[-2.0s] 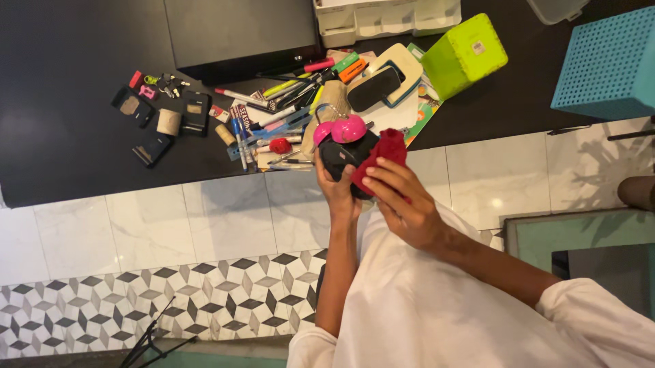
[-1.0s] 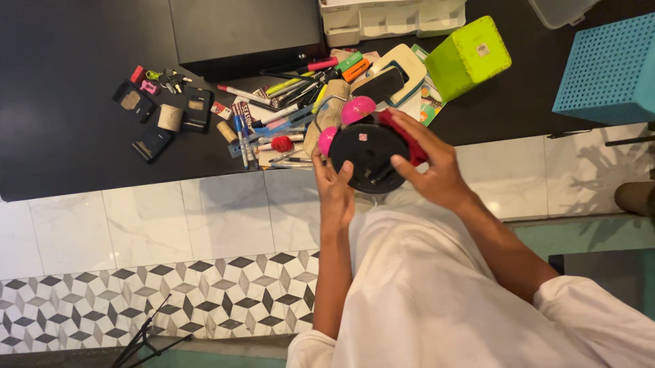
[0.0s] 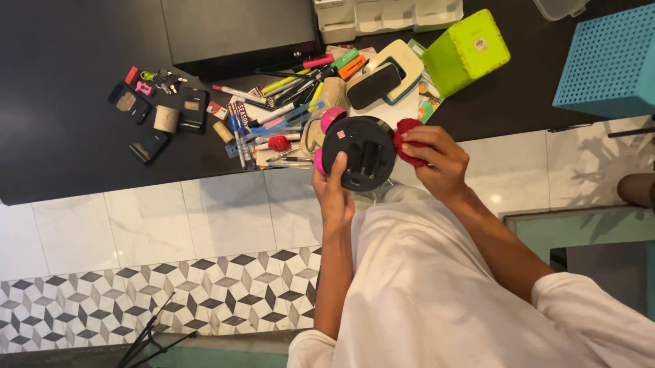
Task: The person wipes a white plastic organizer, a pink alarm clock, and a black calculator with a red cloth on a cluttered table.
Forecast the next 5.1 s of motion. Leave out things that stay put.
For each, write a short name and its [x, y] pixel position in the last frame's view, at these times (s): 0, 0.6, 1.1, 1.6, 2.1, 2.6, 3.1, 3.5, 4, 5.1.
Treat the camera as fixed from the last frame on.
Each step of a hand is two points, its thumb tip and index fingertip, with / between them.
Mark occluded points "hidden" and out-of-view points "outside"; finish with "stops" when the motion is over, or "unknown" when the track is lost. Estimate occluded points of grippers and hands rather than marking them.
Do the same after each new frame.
pink and black alarm clock: [357, 152] [352, 137] [342, 139] [356, 142] [352, 138] [340, 146] [342, 148] [351, 157] [363, 167] [390, 190]
red cloth: [408, 140] [407, 143] [390, 145] [390, 177] [404, 164] [399, 180] [402, 181] [409, 181] [408, 164] hidden
left hand: [341, 156]/[334, 142] [342, 147]/[321, 138] [328, 149]/[315, 138] [345, 153]/[317, 141] [343, 150]/[319, 147] [319, 174]/[290, 144] [326, 189]/[272, 144] [281, 194]/[290, 153] [318, 167]/[323, 157] [356, 167]/[360, 166]
right hand: [407, 148]/[406, 146] [395, 147]/[401, 130] [380, 156]/[386, 124] [387, 154]/[383, 158] [390, 159]/[393, 144] [385, 174]/[392, 163] [385, 174]/[391, 170] [395, 177]/[398, 175] [406, 167]/[401, 143] [395, 161]/[372, 157]

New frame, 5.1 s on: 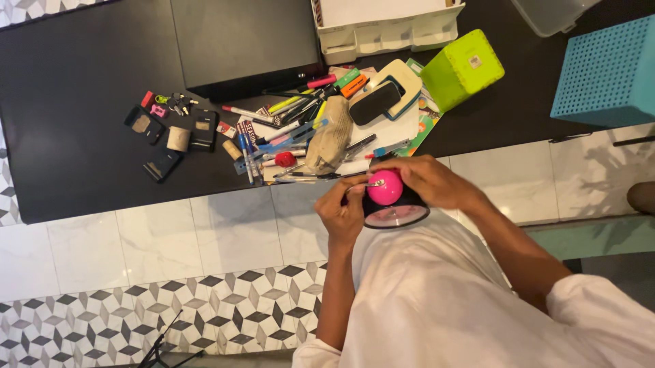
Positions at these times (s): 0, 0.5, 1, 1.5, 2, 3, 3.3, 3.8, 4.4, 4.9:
pink and black alarm clock: [393, 198] [378, 216] [388, 225] [364, 177] [359, 175] [359, 177] [359, 180] [351, 182] [362, 181] [350, 185]
red cloth: hidden [408, 206] [401, 204] [398, 174] [393, 174] [350, 190] [356, 176] [384, 173] [382, 171] [374, 191]
left hand: [359, 177]/[363, 176] [320, 202]/[328, 198] [330, 204]/[339, 194] [375, 185]/[333, 155] [352, 187]/[320, 158] [345, 190]/[327, 161] [348, 192]/[325, 159] [339, 196]/[306, 164] [347, 195]/[317, 162] [340, 197]/[309, 165]
right hand: [397, 170]/[374, 167] [412, 195]/[378, 191] [400, 195]/[362, 207] [392, 177]/[389, 143] [395, 170]/[400, 153] [369, 196]/[353, 181] [370, 180]/[357, 169] [393, 174]/[384, 161] [387, 164]/[380, 155] [388, 188]/[372, 184]

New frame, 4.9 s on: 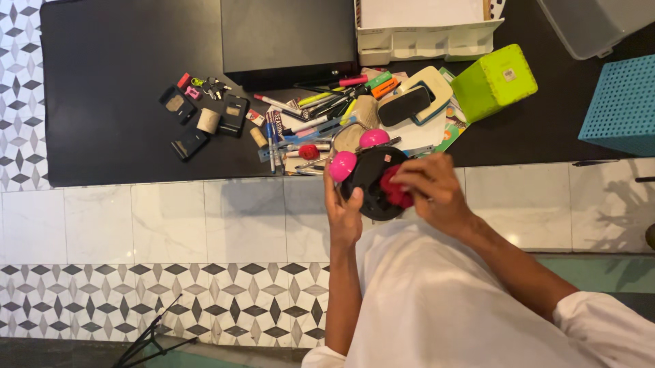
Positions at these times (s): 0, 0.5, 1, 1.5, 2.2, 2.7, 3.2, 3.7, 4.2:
pink and black alarm clock: [372, 178] [371, 177] [370, 171] [380, 171] [404, 187] [400, 178] [394, 170] [409, 164] [407, 157]
red cloth: [396, 185] [402, 172] [403, 183] [414, 188] [444, 168] [442, 176] [425, 192] [458, 157] [449, 131]
left hand: [362, 188]/[334, 155] [361, 187]/[332, 155] [364, 183]/[330, 152] [371, 181]/[339, 151] [402, 193]/[374, 154] [393, 184]/[364, 149] [384, 179]/[354, 146] [401, 173]/[370, 142] [404, 161]/[376, 136]
right hand: [411, 185]/[396, 178] [407, 189]/[390, 176] [404, 199]/[385, 186] [404, 199]/[397, 186] [429, 159]/[437, 147] [436, 172]/[441, 158] [421, 199]/[414, 185] [446, 151]/[451, 140] [439, 141]/[460, 120]

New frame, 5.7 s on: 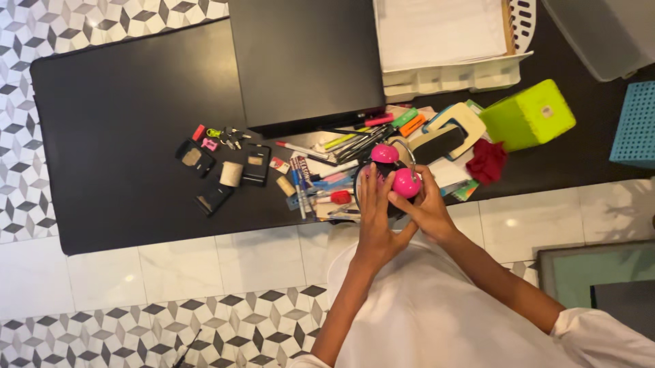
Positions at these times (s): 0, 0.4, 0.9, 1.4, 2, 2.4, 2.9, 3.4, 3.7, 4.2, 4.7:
pink and black alarm clock: [390, 182] [360, 172] [364, 137] [314, 100] [276, 33] outside outside outside outside outside outside
left hand: [416, 218]/[391, 173] [354, 194]/[336, 164] [341, 144]/[341, 128] [293, 121]/[291, 108] [270, 62]/[264, 48] [269, 32]/[257, 8] [269, 22]/outside [271, 27]/outside [273, 25]/outside [277, 29]/outside [285, 102]/[276, 76]
right hand: [392, 197]/[405, 167] [378, 181]/[389, 151] [373, 150]/[380, 124] [326, 111]/[334, 76] [292, 47]/[302, 14] [282, 6]/outside outside outside outside [295, 5]/outside [319, 91]/[330, 60]

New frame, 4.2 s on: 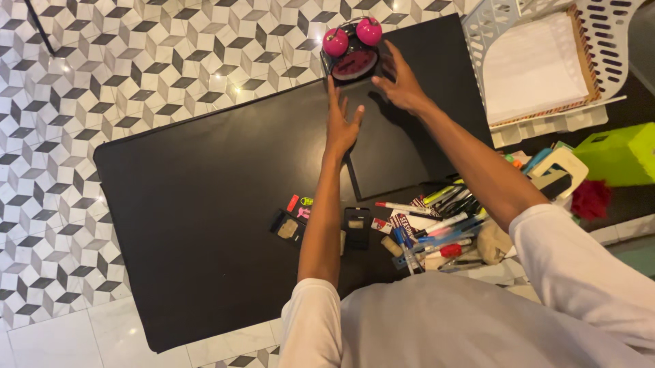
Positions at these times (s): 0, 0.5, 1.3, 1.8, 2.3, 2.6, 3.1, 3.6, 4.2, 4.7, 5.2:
left hand: [362, 109]/[327, 77] [382, 187]/[367, 158] [468, 267]/[467, 247] [551, 312]/[548, 294] [547, 319]/[545, 301] [534, 330]/[532, 313] [560, 291]/[553, 275] [594, 250]/[586, 236] [590, 252]/[582, 237] [533, 280]/[522, 265] [518, 279]/[521, 258]
right hand: [374, 81]/[387, 42] [413, 171]/[425, 140] [512, 273]/[515, 253] [588, 318]/[592, 299] [570, 330]/[569, 312] [556, 326]/[553, 312] [573, 291]/[566, 277] [610, 239]/[605, 227] [595, 240]/[588, 231] [581, 241]/[576, 230] [591, 246]/[587, 236]

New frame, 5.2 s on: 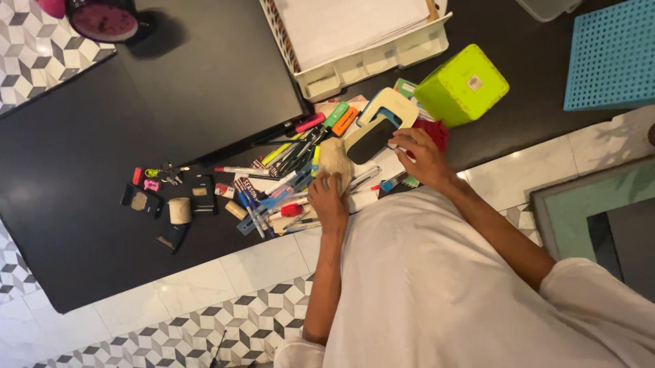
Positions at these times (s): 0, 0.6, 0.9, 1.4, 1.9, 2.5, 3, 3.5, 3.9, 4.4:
red cloth: [433, 134] [429, 151] [439, 147] [445, 131] stops
black phone stand: [203, 194] [203, 194] [203, 194] [203, 194] [203, 194] [203, 194] [203, 194] [203, 194] [217, 179] [230, 175]
left hand: [345, 195]/[338, 174] [362, 189]/[362, 183] [382, 190]/[378, 180] [401, 185]/[396, 175] [375, 181]/[373, 177] [298, 201]/[295, 198] [243, 201]/[241, 198] [227, 200]/[224, 200] [234, 200]/[232, 201] [227, 189]/[238, 195]
right hand: [398, 153]/[391, 143] [423, 177]/[427, 156] [431, 168]/[435, 157] [413, 173]/[412, 158] [398, 169]/[396, 156] [356, 158]/[353, 148] [289, 173]/[283, 164] [244, 187]/[238, 178] [233, 176]/[221, 158] [239, 171]/[236, 157]

